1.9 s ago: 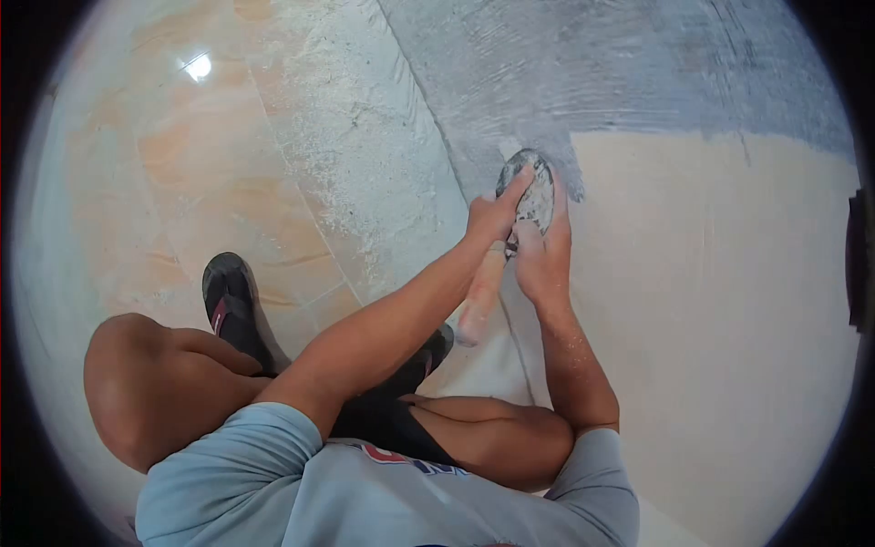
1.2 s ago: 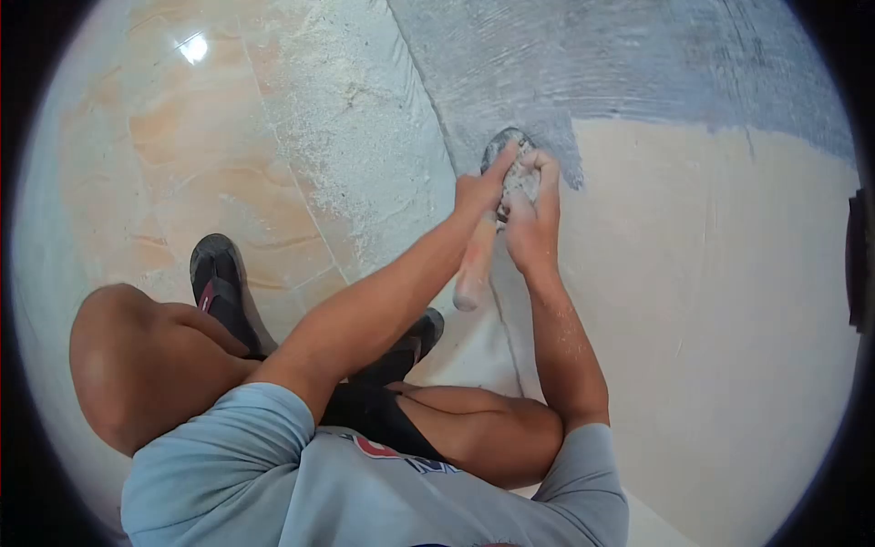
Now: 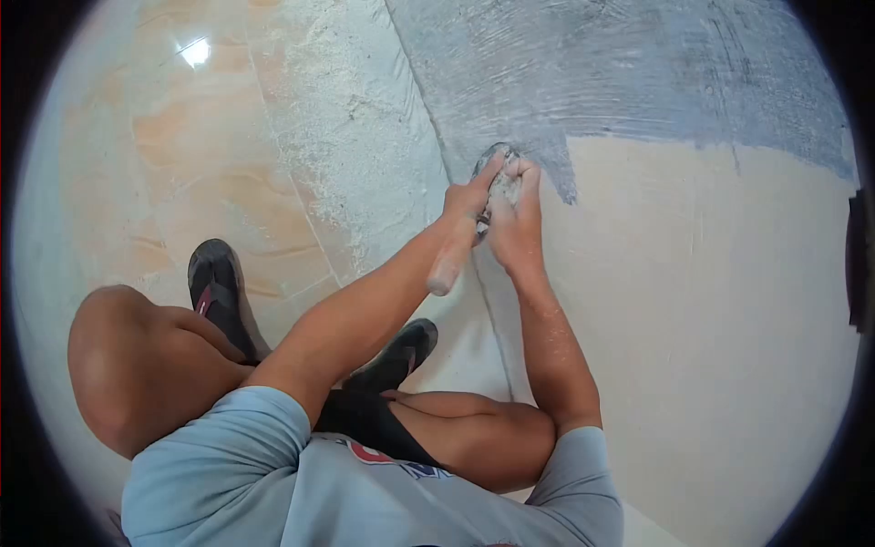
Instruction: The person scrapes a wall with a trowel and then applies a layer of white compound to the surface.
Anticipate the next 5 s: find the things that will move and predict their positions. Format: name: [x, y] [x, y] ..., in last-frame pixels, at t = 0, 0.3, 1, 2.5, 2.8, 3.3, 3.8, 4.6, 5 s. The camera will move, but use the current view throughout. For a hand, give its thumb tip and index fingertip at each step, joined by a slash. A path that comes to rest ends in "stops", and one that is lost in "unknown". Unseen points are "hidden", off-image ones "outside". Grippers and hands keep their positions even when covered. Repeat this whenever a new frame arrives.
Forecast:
metal trowel with wooden handle: [483, 208] [485, 208] [494, 218] [489, 215] [519, 265] [511, 258] [507, 261] [507, 264] [499, 263]
left hand: [498, 163]/[501, 191] [498, 164]/[501, 186] [501, 162]/[501, 191] [502, 158]/[496, 195] [546, 205]/[543, 216] [542, 202]/[537, 225] [536, 191]/[536, 221] [561, 249]/[514, 192] [560, 260]/[519, 193]
right hand: [504, 197]/[510, 173] [505, 197]/[511, 174] [508, 199]/[515, 175] [512, 214]/[520, 184] [539, 261]/[553, 231] [544, 255]/[554, 229] [541, 247]/[550, 222] [518, 261]/[553, 226] [512, 256]/[525, 230]

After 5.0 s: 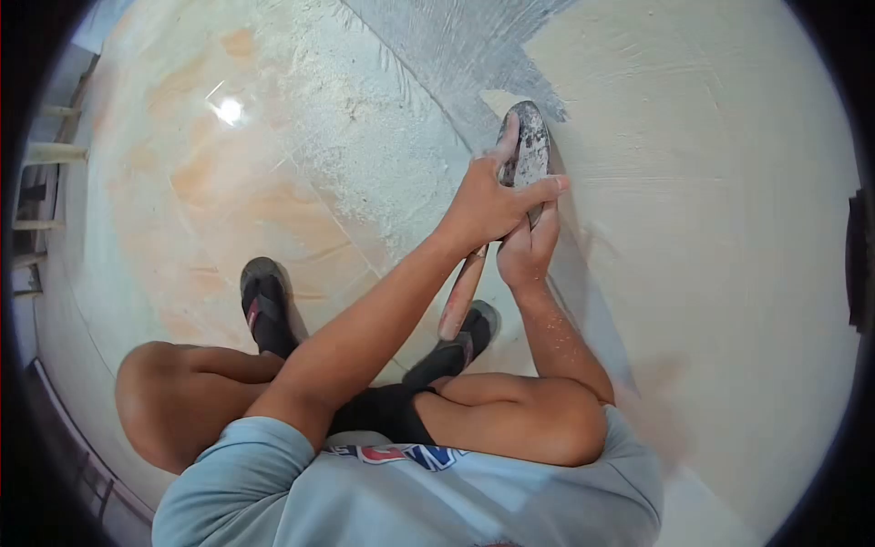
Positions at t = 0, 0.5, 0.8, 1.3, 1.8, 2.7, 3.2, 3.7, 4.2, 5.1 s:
metal trowel with wooden handle: [503, 212] [518, 220] [519, 221] [519, 225] [506, 208] [528, 229] [532, 234] [530, 226] [538, 236] [534, 230]
left hand: [564, 189]/[510, 131] [537, 145]/[527, 151] [532, 141]/[537, 147] [532, 142]/[534, 151] [521, 132]/[528, 145] [536, 141]/[546, 153] [536, 142]/[545, 158] [536, 140]/[549, 156] [539, 142]/[552, 160] [559, 166]/[543, 164]
right hand: [517, 201]/[528, 170] [537, 194]/[551, 173] [542, 189]/[564, 144] [539, 191]/[546, 144] [528, 178]/[531, 129] [544, 191]/[545, 141] [548, 191]/[547, 143] [548, 187]/[547, 141] [552, 192]/[550, 142] [557, 196]/[582, 148]

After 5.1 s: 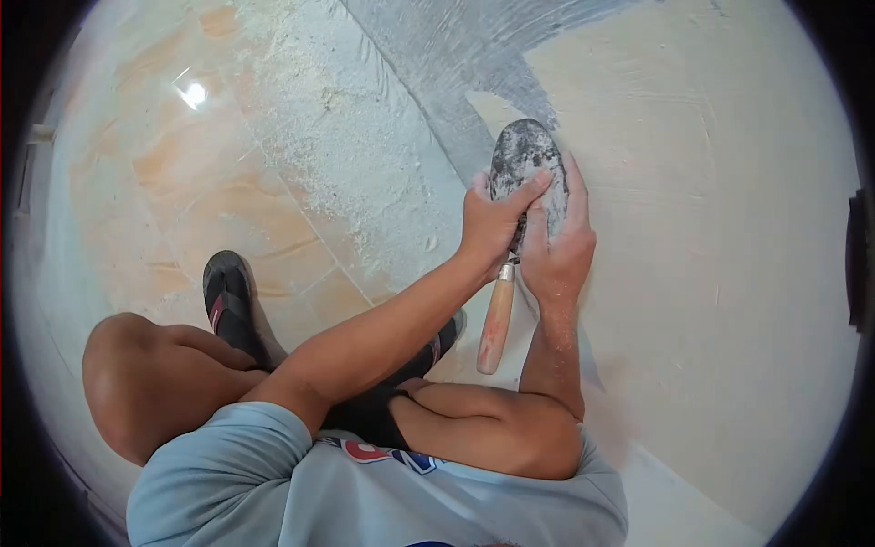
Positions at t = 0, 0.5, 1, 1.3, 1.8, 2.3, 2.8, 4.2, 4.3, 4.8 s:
metal trowel with wooden handle: [517, 237] [519, 245] [526, 255] [516, 242] [515, 232] [499, 212] [508, 229] [502, 221] [499, 217] [490, 206]
left hand: [547, 178]/[528, 174] [550, 184]/[539, 193] [553, 185]/[542, 197] [543, 175]/[537, 190] [540, 163]/[538, 179] [521, 149]/[523, 170] [528, 161]/[525, 178] [517, 156]/[514, 176] [519, 152]/[516, 172] [510, 146]/[511, 166]
right hand: [542, 206]/[569, 163] [546, 211]/[569, 165] [550, 214]/[573, 167] [539, 205]/[565, 156] [540, 195]/[564, 145] [521, 183]/[542, 133] [526, 183]/[548, 131] [518, 179]/[540, 130] [517, 176]/[539, 126] [510, 171]/[527, 125]

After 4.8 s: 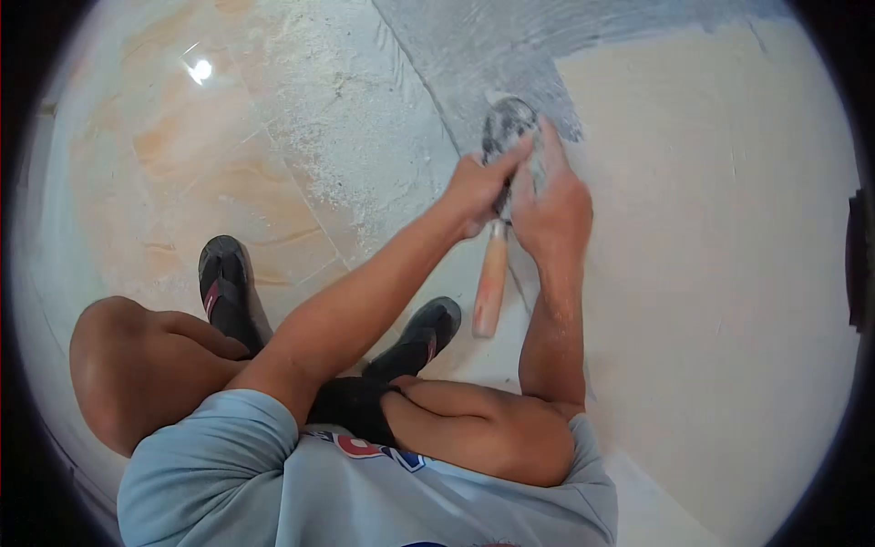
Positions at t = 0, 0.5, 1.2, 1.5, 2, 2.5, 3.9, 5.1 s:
metal trowel with wooden handle: [503, 205] [497, 197] [499, 200] [509, 211] [494, 193] [513, 213] [530, 231] [553, 263]
left hand: [528, 144]/[527, 165] [523, 138]/[525, 165] [524, 139]/[525, 166] [530, 144]/[530, 169] [521, 135]/[523, 159] [535, 149]/[532, 176] [552, 167]/[547, 190] [575, 187]/[566, 205]
right hand: [528, 170]/[548, 123] [523, 165]/[542, 118] [523, 164]/[543, 117] [528, 169]/[552, 117] [520, 159]/[540, 112] [534, 174]/[558, 124] [557, 194]/[576, 140] [574, 219]/[600, 164]

